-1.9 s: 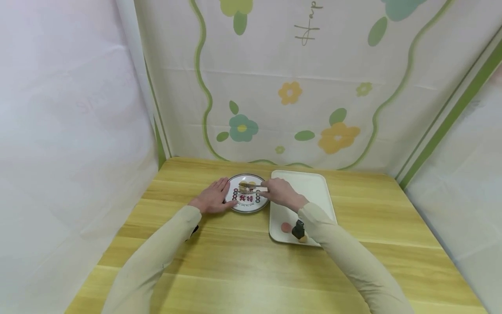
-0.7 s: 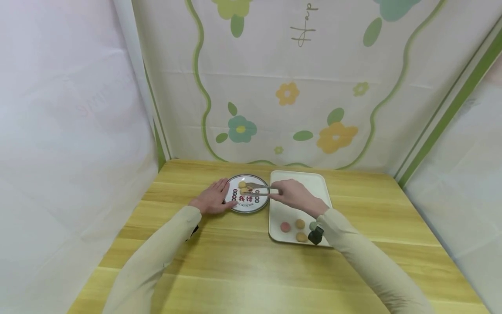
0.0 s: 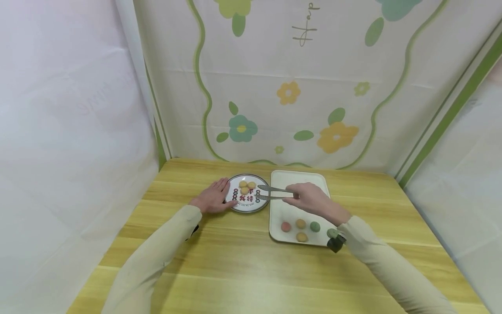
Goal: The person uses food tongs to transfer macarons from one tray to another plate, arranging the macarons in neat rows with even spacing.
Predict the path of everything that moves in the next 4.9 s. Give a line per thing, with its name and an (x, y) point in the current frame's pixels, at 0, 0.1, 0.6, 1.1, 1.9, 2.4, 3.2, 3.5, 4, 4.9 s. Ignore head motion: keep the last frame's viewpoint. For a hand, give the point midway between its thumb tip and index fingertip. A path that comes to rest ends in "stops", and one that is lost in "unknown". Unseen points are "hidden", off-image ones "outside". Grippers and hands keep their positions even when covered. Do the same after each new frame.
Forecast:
metal food tongs: (277, 194) (280, 195) (294, 202) (308, 213) (318, 222) (319, 223) (319, 223) (318, 222) (315, 216) (295, 206)
yellow macaron: (300, 223) (300, 223) (300, 223) (300, 223) (300, 223) (300, 223) (301, 223) (302, 220) (300, 213) (281, 202)
right hand: (288, 202) (292, 204) (308, 211) (322, 221) (332, 232) (332, 234) (331, 233) (331, 231) (329, 226) (308, 215)

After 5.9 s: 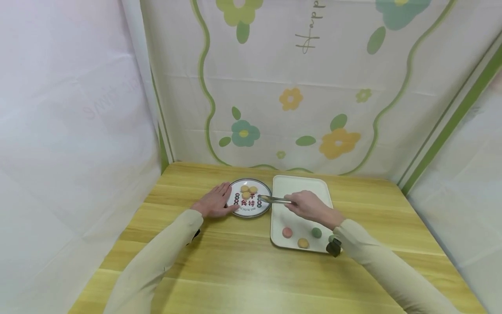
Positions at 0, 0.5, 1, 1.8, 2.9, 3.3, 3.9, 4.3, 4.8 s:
metal food tongs: (278, 201) (273, 198) (268, 197) (265, 194) (263, 193) (269, 192) (277, 198) (284, 199) (293, 207)
yellow macaron: (265, 198) (259, 196) (255, 196) stops
right hand: (289, 207) (282, 205) (277, 203) (273, 200) (270, 199) (278, 199) (289, 205) (296, 209) (302, 216)

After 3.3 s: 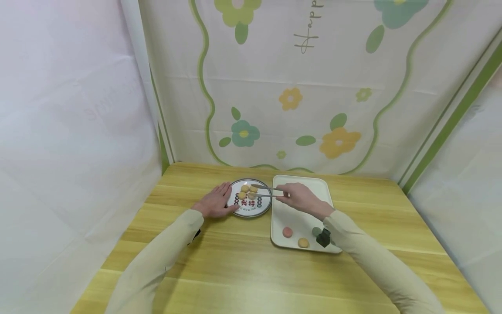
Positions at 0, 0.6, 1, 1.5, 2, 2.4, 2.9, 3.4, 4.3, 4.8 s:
metal food tongs: (269, 192) (276, 197) (284, 199) (292, 207) (297, 215) (301, 222) (304, 230) stops
right hand: (278, 199) (288, 205) (296, 208) (301, 215) (308, 224) (312, 233) (314, 240) stops

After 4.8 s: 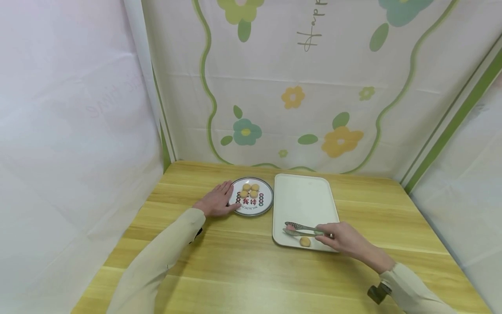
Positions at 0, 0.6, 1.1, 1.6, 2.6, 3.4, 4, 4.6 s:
metal food tongs: (307, 231) (306, 226) (304, 218) (297, 211) (275, 201) (263, 197) (257, 199) (255, 199)
pink macaron: (290, 228) (289, 223) (288, 217) (282, 209) (260, 198) (250, 196) (245, 198) (243, 199)
right hand: (317, 240) (317, 236) (315, 230) (309, 222) (285, 209) (272, 205) (268, 206) (261, 204)

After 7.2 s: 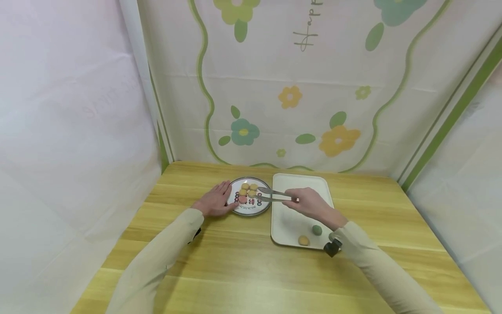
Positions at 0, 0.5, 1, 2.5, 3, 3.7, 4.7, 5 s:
metal food tongs: (277, 196) (285, 199) (293, 207) (315, 229) (319, 233) (321, 239) stops
right hand: (286, 204) (295, 208) (303, 215) (325, 238) (329, 243) stops

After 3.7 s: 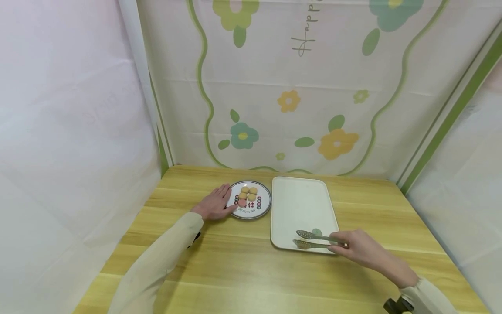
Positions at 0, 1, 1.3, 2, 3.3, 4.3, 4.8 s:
metal food tongs: (321, 242) (322, 243) (322, 243) (322, 241) (315, 223) (294, 212) (283, 207)
yellow macaron: (303, 244) (304, 241) (304, 241) (304, 238) (298, 220) (277, 209) (267, 206)
right hand: (330, 250) (330, 249) (331, 248) (332, 248) (326, 233) (306, 221) (294, 214)

